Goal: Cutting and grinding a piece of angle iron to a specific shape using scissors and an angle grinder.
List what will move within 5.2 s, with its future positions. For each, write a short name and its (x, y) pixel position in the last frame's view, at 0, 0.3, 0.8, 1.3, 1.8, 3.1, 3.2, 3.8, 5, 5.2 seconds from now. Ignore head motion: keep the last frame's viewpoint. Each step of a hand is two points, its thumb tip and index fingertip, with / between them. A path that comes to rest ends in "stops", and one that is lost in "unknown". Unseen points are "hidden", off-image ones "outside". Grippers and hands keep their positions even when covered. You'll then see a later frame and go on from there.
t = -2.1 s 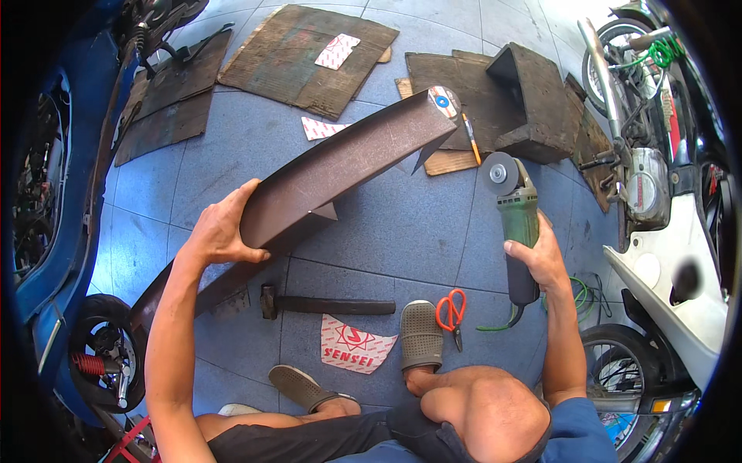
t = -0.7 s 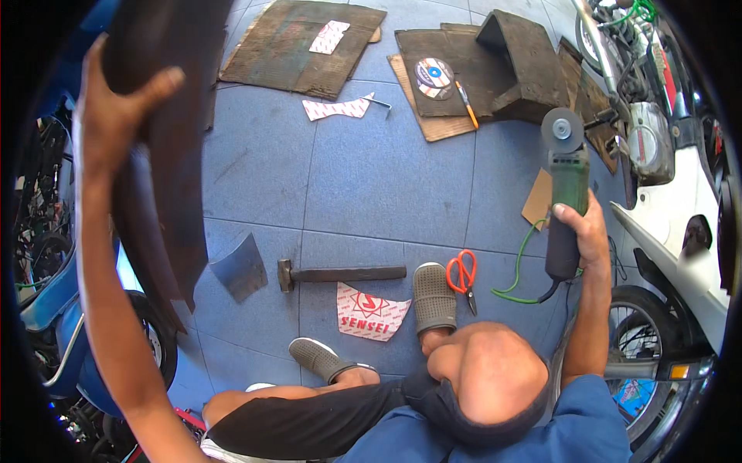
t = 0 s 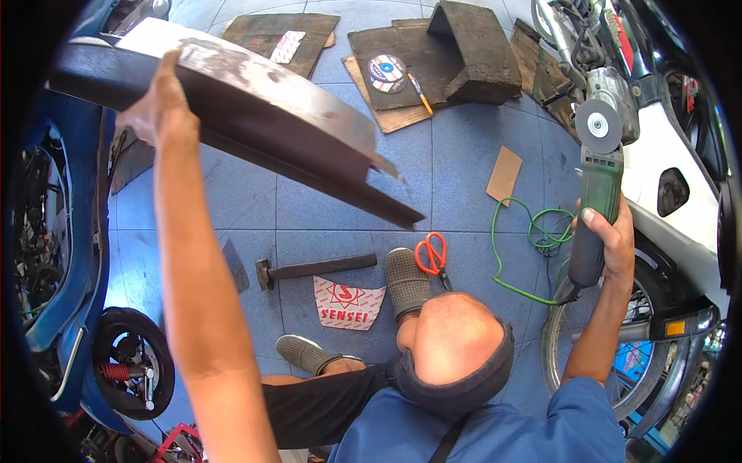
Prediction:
long brown metal channel piece: (238, 110) (285, 161) (304, 185) (297, 204) (294, 209) (304, 216) stops
green angle grinder: (599, 188) (595, 179) (474, 108) (333, 61) (296, 101) (288, 143) (292, 140) (305, 123) (310, 133) (310, 132)
left hand: (183, 48)/(135, 115) (248, 118)/(203, 170) (324, 165)/(283, 203) (319, 204)/(312, 212) (331, 209)/(309, 220) (320, 225)/(321, 215) (322, 224)/(321, 214) (321, 228)/(321, 215) (309, 231)/(323, 216) (310, 229)/(324, 215)
right hand: (590, 211)/(591, 188) (584, 210)/(587, 167) (485, 146)/(478, 104) (340, 92)/(338, 55) (303, 131)/(307, 94) (298, 170)/(296, 124) (302, 169)/(300, 124) (308, 151)/(315, 116) (312, 161)/(317, 122) (313, 159)/(315, 123)

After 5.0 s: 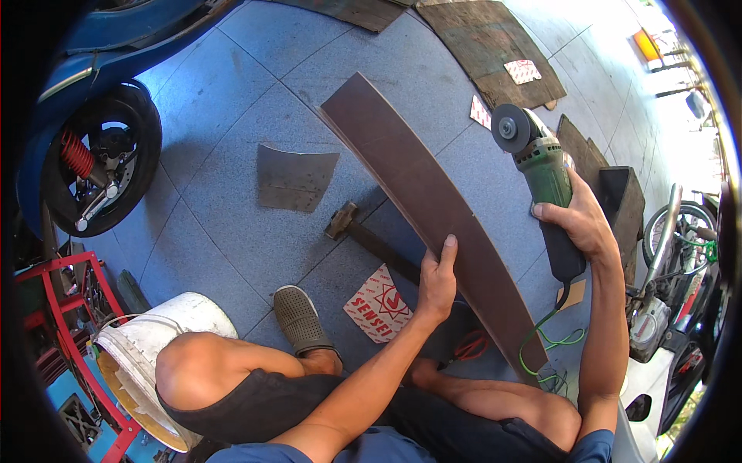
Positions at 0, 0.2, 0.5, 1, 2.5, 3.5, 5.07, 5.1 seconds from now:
long brown metal channel piece: (441, 218) (443, 216) (453, 216) (450, 216) (434, 219) (422, 223) (441, 232) (442, 231)
green angle grinder: (547, 183) (551, 184) (551, 188) (533, 181) (515, 150) (647, 198) (502, 131) (495, 127)
left hand: (449, 237)/(456, 230) (451, 236)/(457, 230) (454, 235)/(458, 226) (453, 236)/(459, 228) (428, 244)/(443, 242) (410, 240)/(432, 237) (437, 258)/(448, 254) (439, 259)/(450, 255)
right hand: (540, 208)/(548, 176) (543, 209)/(549, 177) (545, 217)/(555, 177) (527, 217)/(547, 165) (509, 185)/(521, 151) (648, 236)/(657, 189) (502, 166)/(514, 127) (494, 163)/(506, 126)

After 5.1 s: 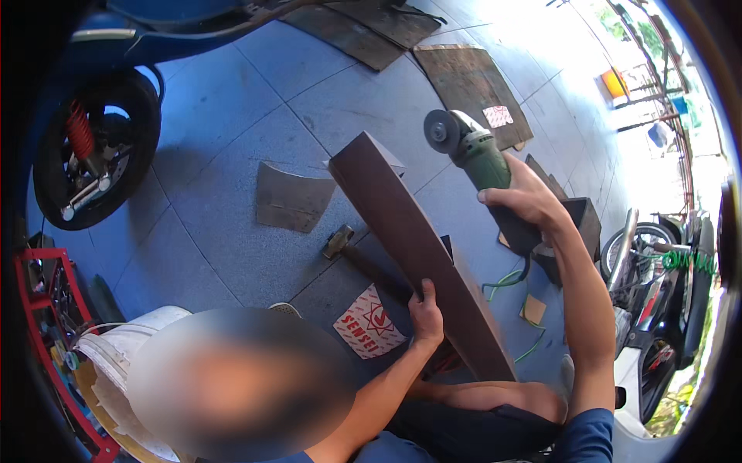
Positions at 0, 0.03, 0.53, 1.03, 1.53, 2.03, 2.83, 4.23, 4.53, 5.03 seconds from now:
green angle grinder: (487, 170) (482, 167) (441, 148) (436, 145) (436, 142) (439, 141) (440, 140) (441, 141) (444, 142) (444, 148)
right hand: (487, 198)/(495, 166) (481, 196)/(488, 166) (442, 174)/(450, 151) (440, 171)/(442, 153) (441, 166)/(440, 150) (441, 165)/(442, 150) (445, 162)/(438, 141) (443, 165)/(437, 147) (448, 166)/(441, 146) (447, 171)/(440, 155)

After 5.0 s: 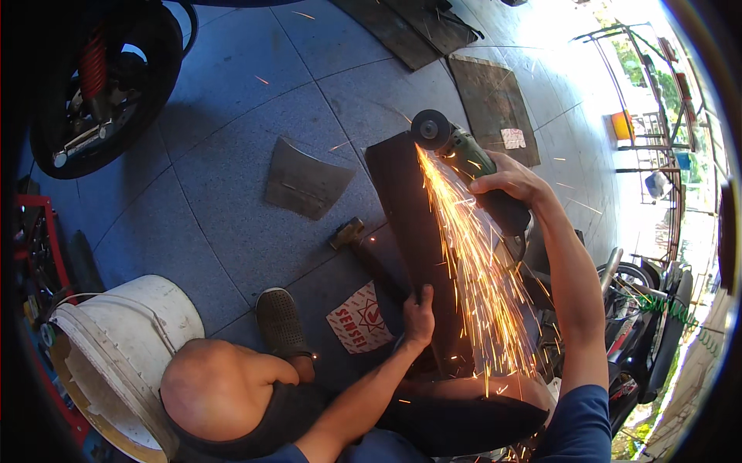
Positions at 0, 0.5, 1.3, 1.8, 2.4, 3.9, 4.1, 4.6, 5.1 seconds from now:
green angle grinder: (474, 164) (458, 164) (475, 168) (475, 168) (478, 170) (484, 181) (483, 180) (476, 184) (474, 181)
right hand: (476, 188)/(466, 169) (476, 187)/(465, 163) (478, 189)/(470, 168) (480, 191)/(468, 168) (477, 194)/(469, 172) (487, 206)/(481, 187) (485, 206)/(479, 187) (479, 210)/(473, 189) (479, 207)/(471, 185)

